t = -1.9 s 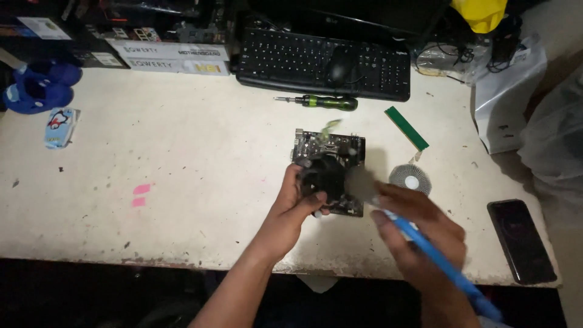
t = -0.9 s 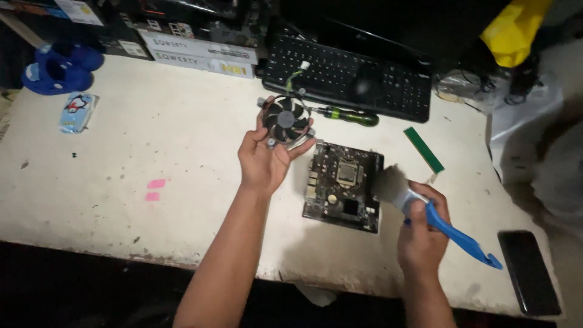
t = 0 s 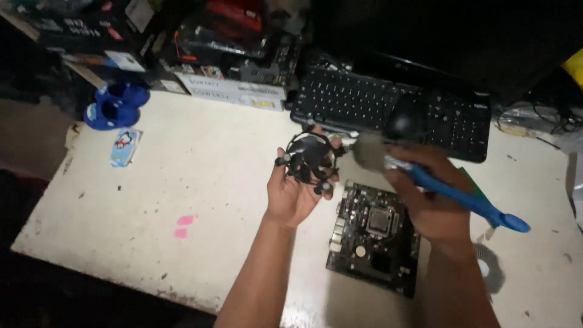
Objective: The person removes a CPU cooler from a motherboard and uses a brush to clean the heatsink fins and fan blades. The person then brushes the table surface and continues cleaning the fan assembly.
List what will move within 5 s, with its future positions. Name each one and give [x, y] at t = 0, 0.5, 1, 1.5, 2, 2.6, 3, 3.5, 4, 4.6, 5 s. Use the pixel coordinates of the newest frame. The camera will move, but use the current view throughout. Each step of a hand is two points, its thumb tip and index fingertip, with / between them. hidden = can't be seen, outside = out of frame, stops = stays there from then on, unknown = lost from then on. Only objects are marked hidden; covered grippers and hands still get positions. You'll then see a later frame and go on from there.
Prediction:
black CPU cooler fan: [310, 158] [340, 135] [365, 154] [384, 147] [368, 154] [351, 164] [337, 151] [333, 149] [356, 135] [351, 145] [352, 141]
blue-handled paintbrush: [437, 186] [488, 179] [475, 197] [512, 182] [493, 204] [472, 216] [480, 231] [483, 200] [491, 167] [471, 169] [446, 169]
left hand: [281, 149]/[318, 127] [332, 132]/[366, 107] [343, 138]/[382, 152] [399, 175]/[393, 128] [378, 190]/[380, 109] [363, 213]/[351, 116] [343, 195]/[330, 104] [290, 124]/[347, 102] [324, 109]/[364, 100] [329, 114]/[368, 112] [326, 112]/[363, 109]
right hand: [389, 174]/[399, 151] [441, 165]/[448, 125] [419, 177]/[420, 149] [455, 162]/[469, 145] [420, 185]/[428, 162] [414, 182]/[431, 154] [418, 185]/[441, 160] [422, 176]/[439, 147] [437, 155]/[434, 128] [414, 163]/[410, 138] [393, 156]/[397, 127]

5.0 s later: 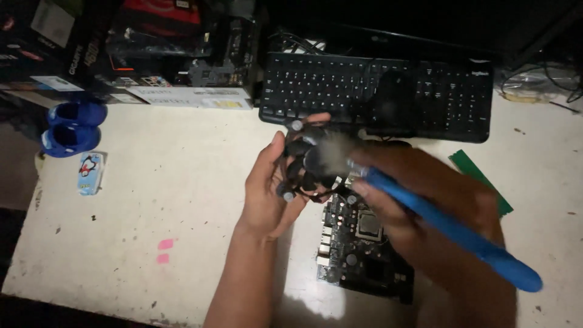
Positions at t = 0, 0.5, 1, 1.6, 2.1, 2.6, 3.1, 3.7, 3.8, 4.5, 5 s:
black CPU cooler fan: [317, 160] [316, 159] [332, 165] [332, 179] [319, 149] [323, 158] [338, 165] [356, 176] [353, 178] [350, 174] [328, 169]
blue-handled paintbrush: [424, 210] [419, 232] [413, 208] [439, 207] [463, 202] [462, 210] [453, 212] [463, 219] [481, 210] [472, 221] [497, 247]
left hand: [279, 132]/[328, 117] [285, 132]/[326, 119] [304, 140]/[339, 124] [319, 241]/[341, 136] [332, 189]/[314, 128] [326, 169]/[313, 138] [339, 179]/[328, 159] [357, 186]/[349, 175] [355, 184]/[348, 172] [344, 188]/[345, 163] [306, 178]/[327, 145]
right hand: [360, 190]/[360, 156] [354, 219]/[343, 184] [347, 206]/[339, 185] [375, 193]/[381, 150] [405, 184]/[414, 134] [405, 194]/[408, 144] [387, 175]/[390, 140] [398, 198]/[400, 175] [418, 191]/[416, 173] [397, 196]/[400, 164] [421, 218]/[418, 228]

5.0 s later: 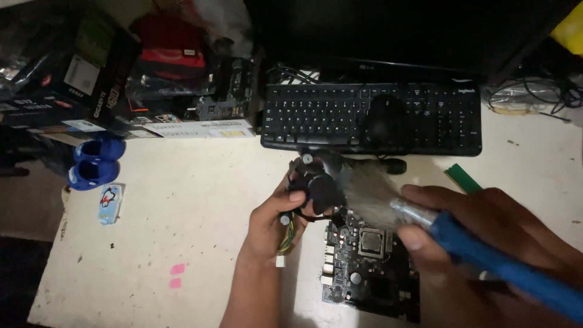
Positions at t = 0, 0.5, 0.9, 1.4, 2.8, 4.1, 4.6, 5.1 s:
black CPU cooler fan: [321, 187] [320, 185] [311, 182] [308, 180] [329, 194] [319, 184] [322, 188] [343, 191]
blue-handled paintbrush: [478, 252] [418, 237] [425, 231] [399, 233] [451, 227] [460, 216] [443, 236] [457, 225]
left hand: [300, 196]/[320, 164] [302, 191]/[316, 185] [291, 183]/[303, 190] [284, 175]/[308, 190] [333, 250]/[302, 136] [306, 197]/[321, 185] [312, 199]/[328, 175] [332, 203]/[345, 180]
right hand: [406, 229]/[405, 238] [362, 208]/[356, 182] [363, 211]/[362, 181] [341, 203]/[338, 186] [382, 201]/[395, 167] [399, 201]/[400, 171] [369, 213]/[373, 181] [386, 210]/[384, 180]

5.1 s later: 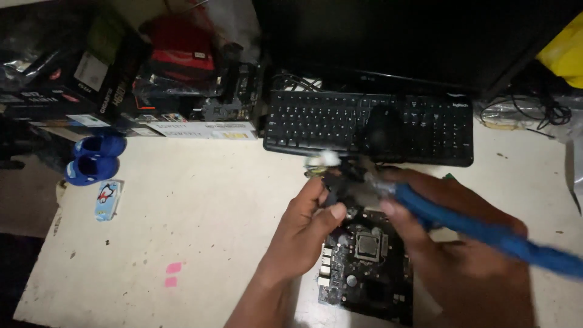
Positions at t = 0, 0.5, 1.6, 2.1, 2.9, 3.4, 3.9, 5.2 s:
black CPU cooler fan: [348, 191] [347, 192] [331, 181] [310, 174] [326, 201] [322, 200] [321, 204] [331, 225]
blue-handled paintbrush: [457, 223] [453, 252] [447, 221] [407, 207] [446, 238] [451, 238] [463, 252] [461, 236]
left hand: [338, 202]/[350, 182] [326, 198]/[340, 189] [321, 184]/[322, 189] [298, 176]/[311, 161] [302, 209]/[326, 216] [305, 204]/[322, 194] [304, 214]/[319, 203] [326, 258]/[333, 207]
right hand: [392, 208]/[390, 181] [406, 238]/[392, 203] [394, 204]/[392, 191] [352, 196]/[350, 173] [472, 230]/[403, 190] [390, 237]/[382, 211] [412, 223]/[412, 235] [428, 257]/[421, 209]

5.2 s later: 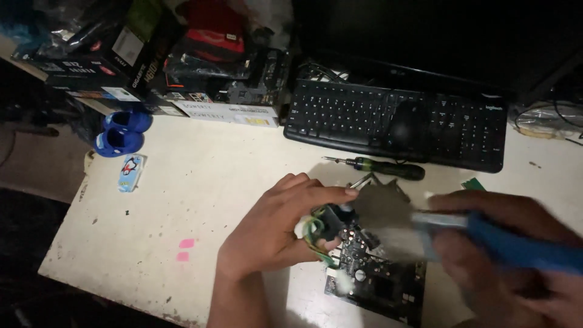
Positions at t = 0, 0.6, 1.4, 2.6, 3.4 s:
black CPU cooler fan: [346, 211] [344, 188] [355, 202] [313, 192] [314, 201]
blue-handled paintbrush: [483, 237] [501, 248] [467, 240] [379, 229] [395, 224]
left hand: [338, 243]/[350, 194] [323, 204]/[323, 189] [342, 213]/[332, 215] [298, 199]/[317, 160] [288, 196]/[318, 164]
right hand: [445, 254]/[442, 206] [456, 243]/[454, 218] [396, 223]/[380, 187] [333, 208]/[340, 186] [354, 219]/[353, 192]

